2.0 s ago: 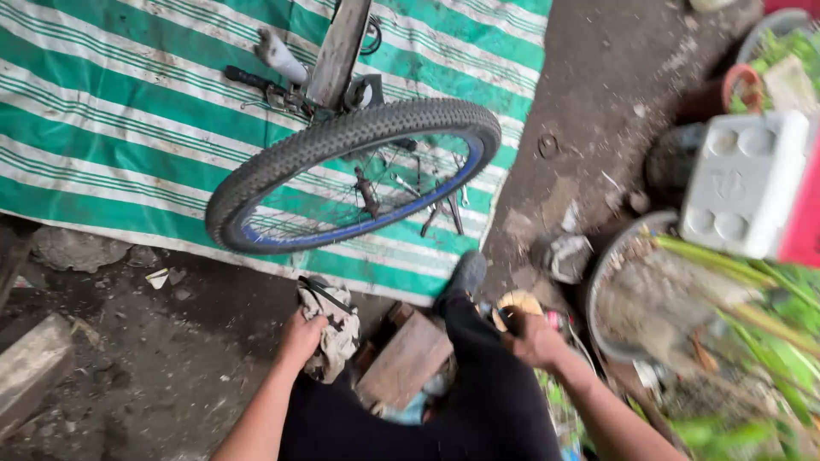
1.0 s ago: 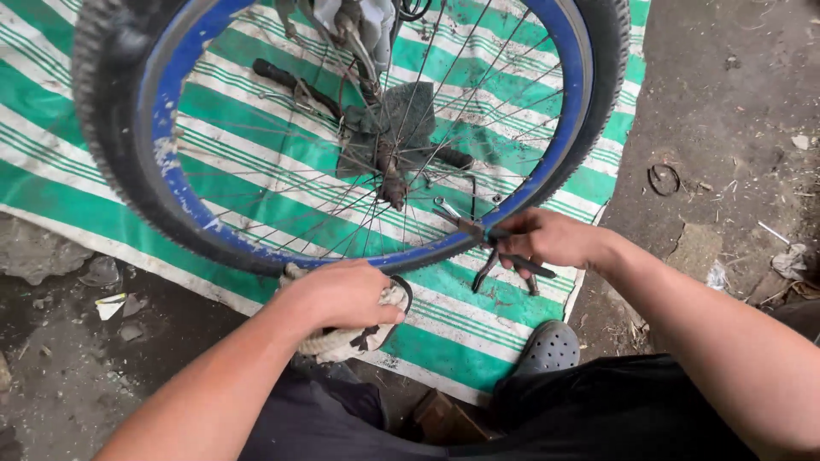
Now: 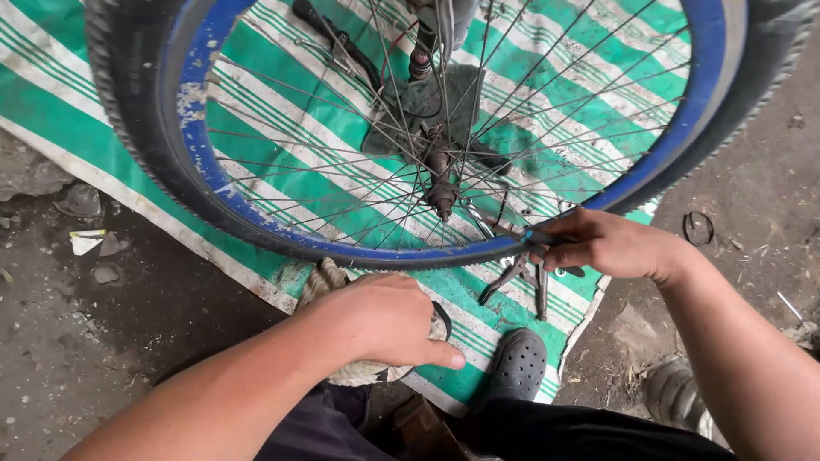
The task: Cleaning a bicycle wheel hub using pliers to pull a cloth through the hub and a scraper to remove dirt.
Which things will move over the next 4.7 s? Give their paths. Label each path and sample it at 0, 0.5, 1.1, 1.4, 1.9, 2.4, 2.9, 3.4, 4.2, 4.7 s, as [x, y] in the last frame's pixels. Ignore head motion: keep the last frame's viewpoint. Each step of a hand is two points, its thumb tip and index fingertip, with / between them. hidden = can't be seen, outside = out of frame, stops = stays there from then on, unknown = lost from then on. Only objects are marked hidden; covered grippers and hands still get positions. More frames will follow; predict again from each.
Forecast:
needle-nose pliers with dark and teal handles: [523, 234] [523, 228] [521, 221] [528, 222] [519, 221] [520, 225] [522, 216] [519, 223] [517, 216] [525, 214]
cream cloth with black trim and bow print: [365, 343] [365, 333] [358, 328] stops
left hand: [467, 361]/[385, 351] [443, 345]/[378, 340] [431, 333]/[366, 332] [426, 325]/[363, 323] [418, 320]/[374, 322] [418, 320]/[375, 323] [416, 320]/[376, 321] [418, 321]/[380, 316] [416, 319]/[379, 315] [414, 317]/[371, 320]
right hand: [540, 265]/[537, 271] [551, 246]/[531, 250] [549, 236]/[527, 232] [563, 240]/[533, 230] [549, 236]/[526, 232] [557, 244]/[527, 217] [561, 235]/[528, 202] [567, 242]/[522, 212] [563, 232]/[527, 202] [577, 231]/[537, 195]

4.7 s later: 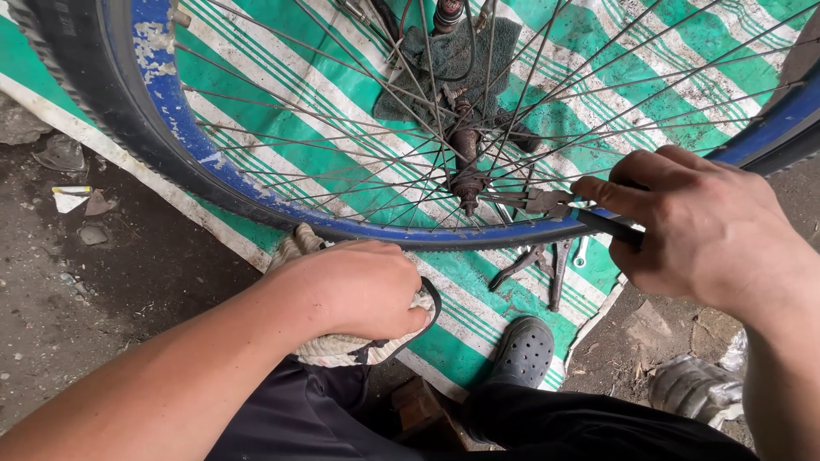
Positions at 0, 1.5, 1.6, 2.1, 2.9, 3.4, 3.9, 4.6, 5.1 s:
needle-nose pliers with dark and teal handles: [561, 205] [552, 202] [557, 201] [545, 200] [549, 195] [558, 199] [550, 201] [548, 222] [527, 232]
cream cloth with black trim and bow print: [354, 323] [331, 237] [334, 241] [333, 261] [334, 268] [338, 271] stops
left hand: [425, 318]/[375, 315] [394, 244]/[423, 246] [400, 242]/[411, 244] [407, 251]/[389, 249] [397, 255]/[384, 255] stops
right hand: [622, 231]/[578, 183] [608, 230]/[562, 188] [612, 224]/[568, 185] [596, 226]/[551, 186] [597, 212]/[565, 176] [612, 227]/[567, 182] [583, 225]/[558, 182] [571, 257]/[561, 259] [557, 273]/[535, 276]

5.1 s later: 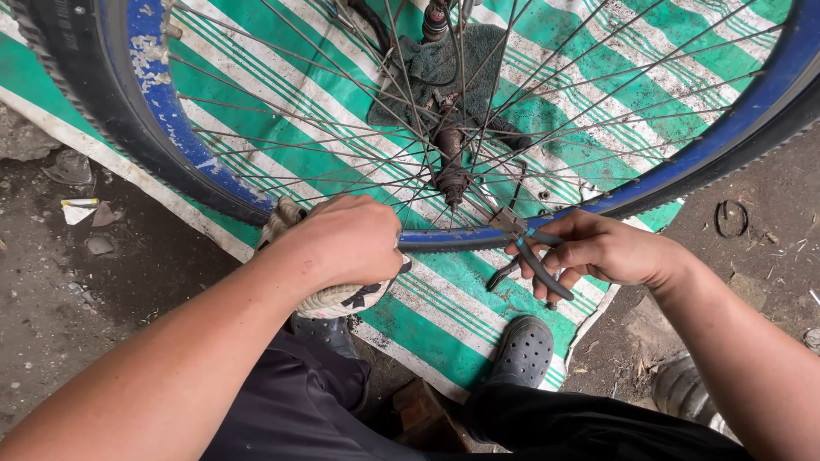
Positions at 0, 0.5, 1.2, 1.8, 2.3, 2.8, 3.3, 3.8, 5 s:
needle-nose pliers with dark and teal handles: [515, 230] [507, 229] [517, 231] [507, 239] [481, 248] [506, 243] [504, 238] [484, 244] [503, 239]
left hand: [392, 258]/[376, 260] [389, 250]/[377, 257] [390, 251]/[377, 258] [389, 252]/[375, 263] [398, 264]/[380, 273] [388, 259]/[374, 273] [386, 260]/[368, 273] [384, 261]/[368, 282] [380, 264]/[365, 285]
right hand: [545, 269]/[525, 274] [526, 261]/[507, 271] [542, 265]/[520, 276] [531, 272]/[503, 282] [483, 284]/[468, 287] [511, 281]/[490, 279] [531, 271]/[497, 279] [484, 276]/[470, 287] [523, 269]/[498, 280]

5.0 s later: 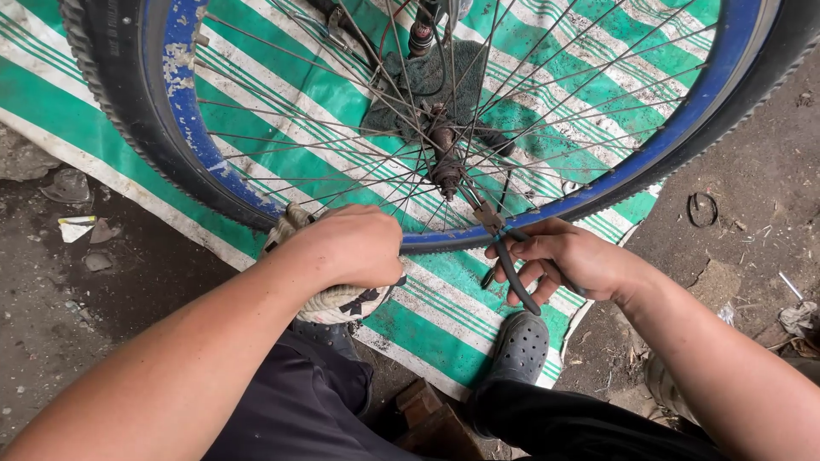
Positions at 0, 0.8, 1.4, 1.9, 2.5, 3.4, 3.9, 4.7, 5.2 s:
needle-nose pliers with dark and teal handles: [495, 228] [490, 231] [502, 232] [498, 223] [513, 235] [505, 215] [500, 219] [508, 237] [482, 236]
left hand: [382, 255]/[368, 276] [385, 256]/[373, 277] [385, 253]/[368, 273] [383, 253]/[364, 272] [390, 251]/[369, 264] [394, 257]/[385, 254] [396, 264]/[384, 262] [398, 262]/[386, 254] [394, 262]/[386, 255]
right hand: [515, 254]/[492, 268] [491, 269]/[479, 277] [524, 266]/[500, 270] [516, 252]/[507, 262] [535, 262]/[524, 258] [524, 252]/[541, 248] [510, 248]/[534, 255] [536, 260]/[532, 280] [492, 264]/[483, 280]

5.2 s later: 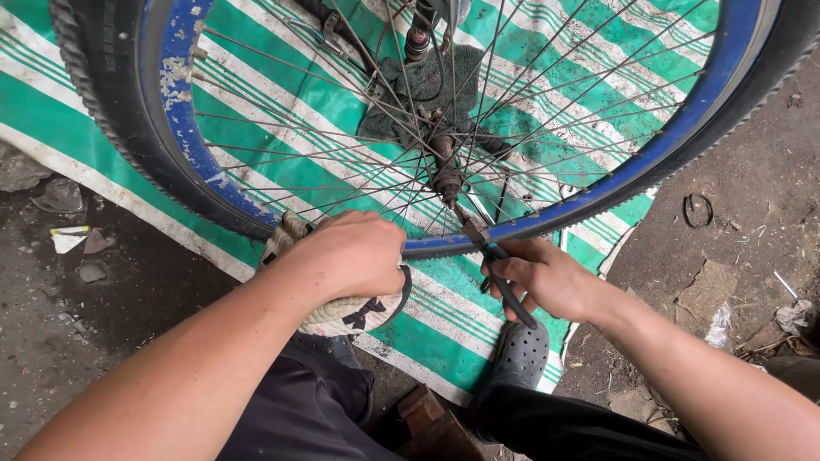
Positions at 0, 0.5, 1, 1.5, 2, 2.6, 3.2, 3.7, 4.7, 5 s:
needle-nose pliers with dark and teal handles: [483, 243] [472, 247] [525, 244] [522, 231] [504, 229] [549, 262] [518, 234] [510, 242] [555, 220] [544, 222]
cream cloth with black trim and bow print: [341, 292] [337, 292] [341, 295] [337, 294] [338, 292] [336, 296] [336, 294] [334, 295] [349, 276] [338, 283]
left hand: [396, 272]/[387, 264] [394, 269]/[382, 261] [402, 274]/[386, 271] [396, 272]/[379, 268] [394, 268]/[378, 263] [380, 275]/[381, 267] [395, 273]/[384, 260] [395, 275]/[385, 259] [380, 256]/[417, 250] [374, 262]/[392, 261]
right hand: [494, 271]/[485, 287] [486, 278]/[462, 285] [546, 276]/[514, 284] [540, 267]/[535, 229] [518, 257]/[522, 256] [566, 287]/[546, 273] [539, 267]/[534, 243] [526, 261]/[515, 265] [574, 252]/[557, 259] [564, 247]/[545, 225]

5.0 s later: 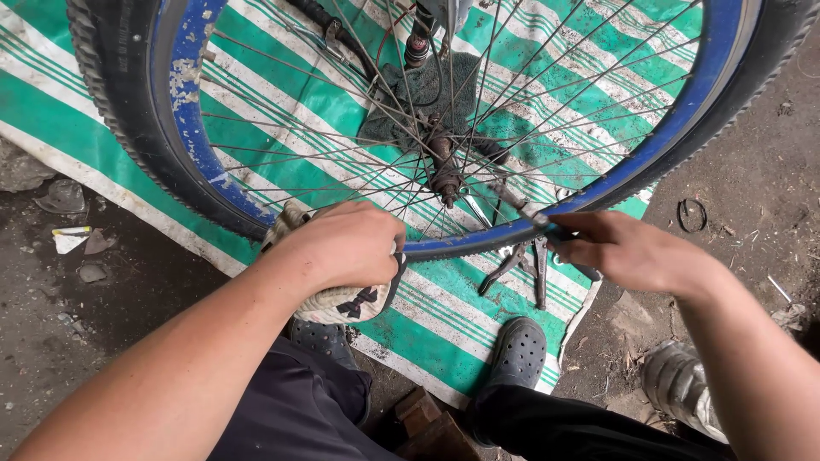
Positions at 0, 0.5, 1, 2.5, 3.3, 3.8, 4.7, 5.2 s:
needle-nose pliers with dark and teal handles: [541, 223] [505, 230] [531, 263] [527, 261] [484, 282] [542, 260] [506, 229] [530, 234]
cream cloth with black trim and bow print: [338, 282] [333, 287] [331, 292] [336, 295] [378, 264] [369, 287] [393, 263] [401, 267]
left hand: [374, 261]/[392, 260] [381, 259]/[390, 258] [374, 272]/[378, 273] [382, 269]/[369, 266] [395, 255]/[408, 237] [387, 279]/[387, 281] [383, 264]/[392, 254] [385, 264]/[396, 256]
right hand: [560, 247]/[542, 227] [516, 252]/[516, 265] [540, 279]/[538, 282] [557, 288]/[548, 261] [536, 313]/[510, 273] [571, 297]/[550, 234] [522, 252]/[500, 241] [539, 254]/[519, 249]

